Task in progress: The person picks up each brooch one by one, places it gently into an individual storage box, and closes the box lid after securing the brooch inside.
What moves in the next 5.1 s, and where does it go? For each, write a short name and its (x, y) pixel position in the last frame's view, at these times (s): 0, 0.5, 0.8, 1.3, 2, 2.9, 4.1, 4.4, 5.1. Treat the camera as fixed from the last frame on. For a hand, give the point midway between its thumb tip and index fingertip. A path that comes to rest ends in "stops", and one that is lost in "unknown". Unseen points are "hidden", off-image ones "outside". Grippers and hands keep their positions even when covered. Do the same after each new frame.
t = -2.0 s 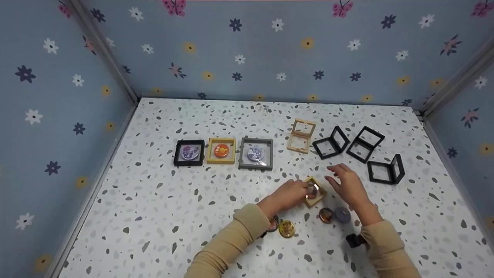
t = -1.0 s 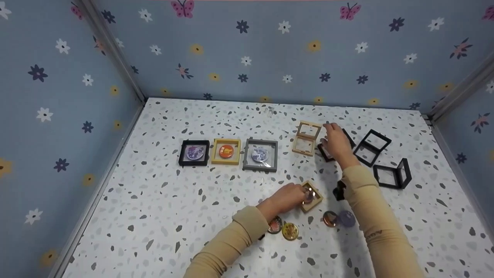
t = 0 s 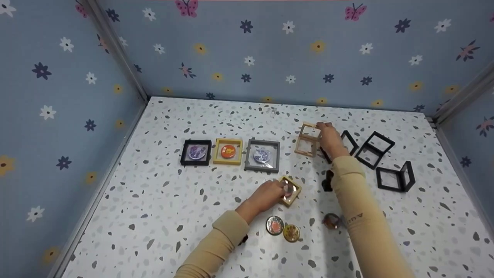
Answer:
yellow display box with brown brooch: (289, 191) (274, 190) (265, 190) (253, 190) (231, 188) (203, 184) (186, 184) stops
beige hinged display box: (307, 144) (306, 145) (306, 146) (304, 154) (301, 165) (298, 182) (297, 195) stops
left hand: (279, 194) (266, 196) (257, 195) (247, 195) (226, 193) (199, 188) (183, 186) (184, 185) (234, 197)
right hand: (313, 127) (312, 131) (312, 135) (313, 142) (310, 153) (303, 166) (302, 178) stops

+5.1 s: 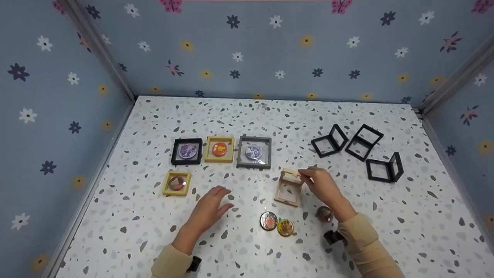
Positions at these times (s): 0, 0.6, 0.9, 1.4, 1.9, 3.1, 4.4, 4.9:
round dark brooch with coral flower: (268, 221) (268, 221) (268, 221) (269, 221) (270, 221) (287, 194) (290, 190) (289, 191)
left hand: (226, 195) (255, 209) (262, 212) (265, 214) (263, 220) (282, 190) (286, 187) (282, 186)

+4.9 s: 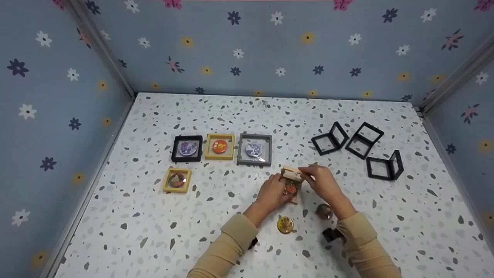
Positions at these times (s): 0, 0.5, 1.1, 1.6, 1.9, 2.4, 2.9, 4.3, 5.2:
left hand: (282, 183) (274, 192) (272, 191) (271, 192) (272, 191) (272, 192) (271, 191) (272, 188) (281, 192)
right hand: (294, 169) (294, 169) (291, 178) (289, 187) (287, 193) (285, 196) (287, 196) (286, 195) (330, 152)

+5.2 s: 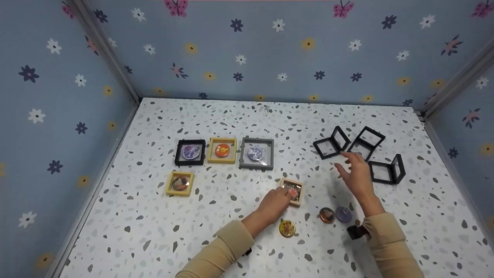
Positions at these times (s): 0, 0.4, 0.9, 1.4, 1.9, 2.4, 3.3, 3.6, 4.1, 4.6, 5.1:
beige hinged display box: (291, 192) (291, 191) (288, 194) (283, 196) (275, 198) (264, 197) (241, 192) (234, 190) (222, 187) (213, 185) (212, 184)
round dark brooch with coral flower: (291, 192) (291, 192) (288, 194) (283, 196) (275, 199) (264, 197) (241, 192) (234, 190) (222, 187) (213, 185) (212, 184)
black hinged display box: (330, 146) (330, 146) (330, 146) (330, 145) (329, 147) (327, 152) (319, 166) (315, 171) (310, 178) (304, 184) (301, 188)
left hand: (283, 195) (283, 196) (281, 197) (278, 197) (267, 200) (254, 202) (234, 194) (226, 193) (214, 190) (204, 188) (203, 186)
right hand: (332, 155) (341, 142) (342, 136) (341, 135) (341, 137) (339, 143) (330, 156) (326, 161) (321, 168) (316, 173) (312, 178)

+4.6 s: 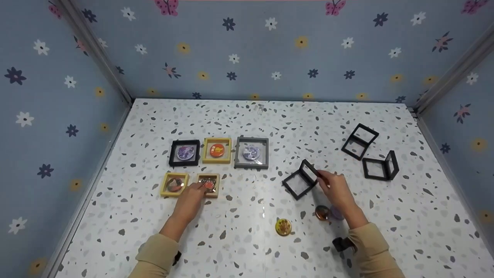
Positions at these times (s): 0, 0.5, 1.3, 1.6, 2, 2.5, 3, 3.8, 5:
round yellow patterned brooch: (283, 227) (283, 227) (283, 227) (283, 227) (283, 227) (284, 228) (285, 228) (290, 215) (296, 189)
left hand: (199, 189) (198, 187) (231, 194) (251, 205) (271, 220) (280, 227) (281, 225) (282, 214) (292, 187)

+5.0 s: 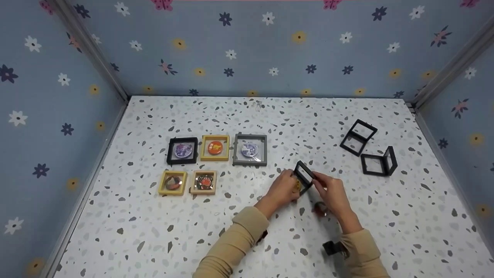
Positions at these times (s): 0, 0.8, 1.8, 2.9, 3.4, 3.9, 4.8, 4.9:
left hand: (291, 184) (291, 184) (277, 181) stops
right hand: (307, 173) (306, 173) (306, 173) (296, 185) (290, 190) (287, 193) stops

